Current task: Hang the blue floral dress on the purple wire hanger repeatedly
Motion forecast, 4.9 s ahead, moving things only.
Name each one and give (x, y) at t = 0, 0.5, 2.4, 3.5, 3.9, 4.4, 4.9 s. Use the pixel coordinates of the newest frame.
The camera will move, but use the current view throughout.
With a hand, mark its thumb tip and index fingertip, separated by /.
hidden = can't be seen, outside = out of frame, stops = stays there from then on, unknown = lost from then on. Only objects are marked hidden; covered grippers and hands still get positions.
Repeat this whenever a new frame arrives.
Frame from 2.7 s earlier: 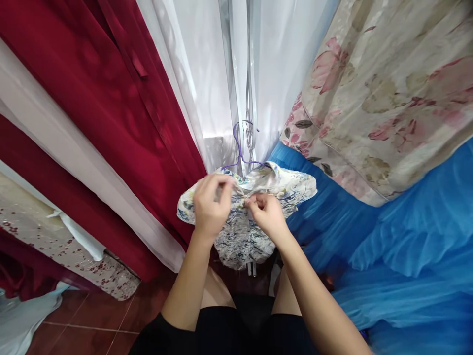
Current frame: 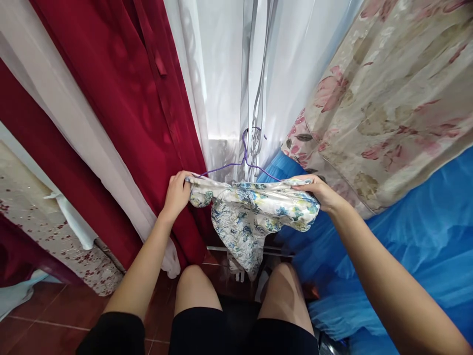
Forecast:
blue floral dress: (248, 217) (245, 223) (248, 234) (260, 216) (254, 209) (259, 222) (253, 205)
purple wire hanger: (244, 168) (245, 165) (263, 175) stops
left hand: (189, 182)/(195, 179) (201, 172)/(203, 176) (227, 245)/(222, 234) (254, 254)/(258, 257) (260, 260)/(264, 261) (262, 181)/(266, 178) unknown
right hand: (290, 189)/(284, 184) (303, 184)/(304, 193) unknown

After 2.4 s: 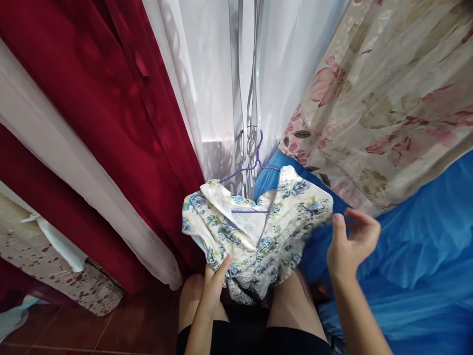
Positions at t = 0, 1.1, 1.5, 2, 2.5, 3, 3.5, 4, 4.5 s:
blue floral dress: (251, 242) (263, 223) (256, 217) (263, 233) (255, 212) (278, 241) (281, 294) (285, 281) (236, 236)
left hand: (230, 256)/(223, 243) (259, 263)/(264, 267) (266, 270)/(270, 271) (262, 187)/(267, 184) unknown

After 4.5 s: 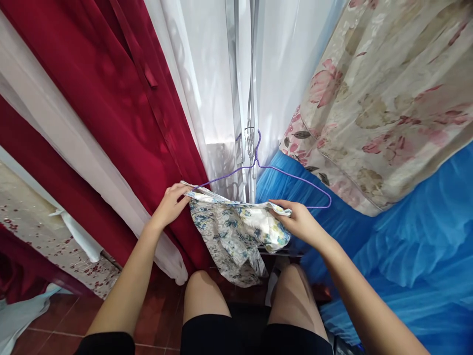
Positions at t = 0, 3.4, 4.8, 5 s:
left hand: (194, 194)/(197, 194) (220, 240)/(225, 231) (237, 190)/(241, 188) (215, 167)/(221, 175)
right hand: (273, 213)/(268, 208) (256, 248)/(256, 253) (244, 192)/(248, 199) (244, 204)/(248, 210)

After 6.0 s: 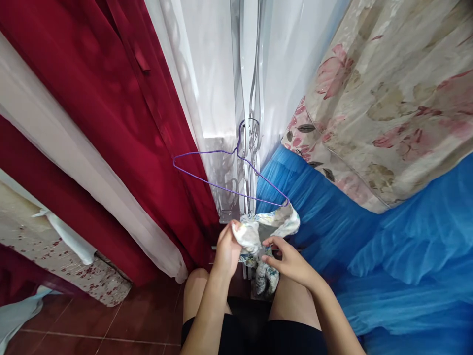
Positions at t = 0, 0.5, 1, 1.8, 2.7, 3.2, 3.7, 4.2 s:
blue floral dress: (260, 240) (295, 292) (256, 239) (243, 217) (200, 290) (269, 233) (257, 230) (247, 228)
purple wire hanger: (234, 170) (234, 170) (234, 170) (234, 170) (199, 224) (282, 157) (260, 170) (260, 170)
left hand: (235, 222)/(240, 233) (282, 290)/(282, 273) (222, 229)/(217, 237) (201, 170)/(196, 161) (245, 191)/(255, 204) (200, 221)/(222, 213) unknown
right hand: (264, 256)/(264, 249) (303, 273)/(306, 269) (274, 178)/(275, 180) (296, 190)/(293, 189) (273, 224)/(266, 230) (364, 193)/(355, 192) (343, 210)/(349, 204) (248, 244)/(250, 255)

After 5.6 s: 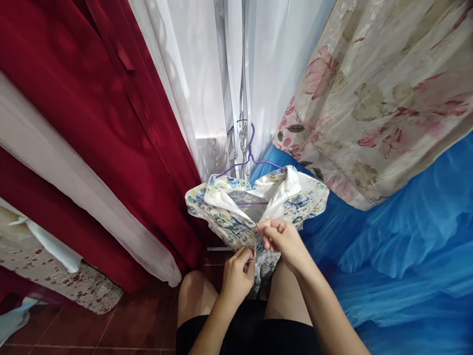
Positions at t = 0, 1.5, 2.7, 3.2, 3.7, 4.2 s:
blue floral dress: (255, 215) (266, 222) (252, 287) (262, 274) (257, 299) (233, 237)
left hand: (252, 260)/(255, 267) (216, 218)/(216, 220) (236, 291)/(234, 286) (207, 254)/(203, 267) (193, 253)/(196, 251) (203, 199)/(203, 201)
right hand: (258, 228)/(257, 235) (278, 224)/(277, 229) (268, 280)/(281, 281) (290, 252)/(299, 262) (305, 307)/(309, 314) (276, 198)/(267, 194)

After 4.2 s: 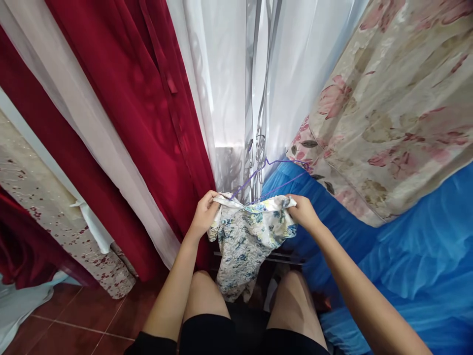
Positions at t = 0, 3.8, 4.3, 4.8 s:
blue floral dress: (245, 237) (238, 235) (240, 236) (252, 226)
left hand: (223, 199)/(221, 201) (232, 265)/(230, 251) (225, 256)/(218, 249) (250, 257)/(251, 255)
right hand: (288, 206)/(279, 201) (250, 249)/(255, 264) (258, 249)/(263, 264) (253, 255)/(252, 270)

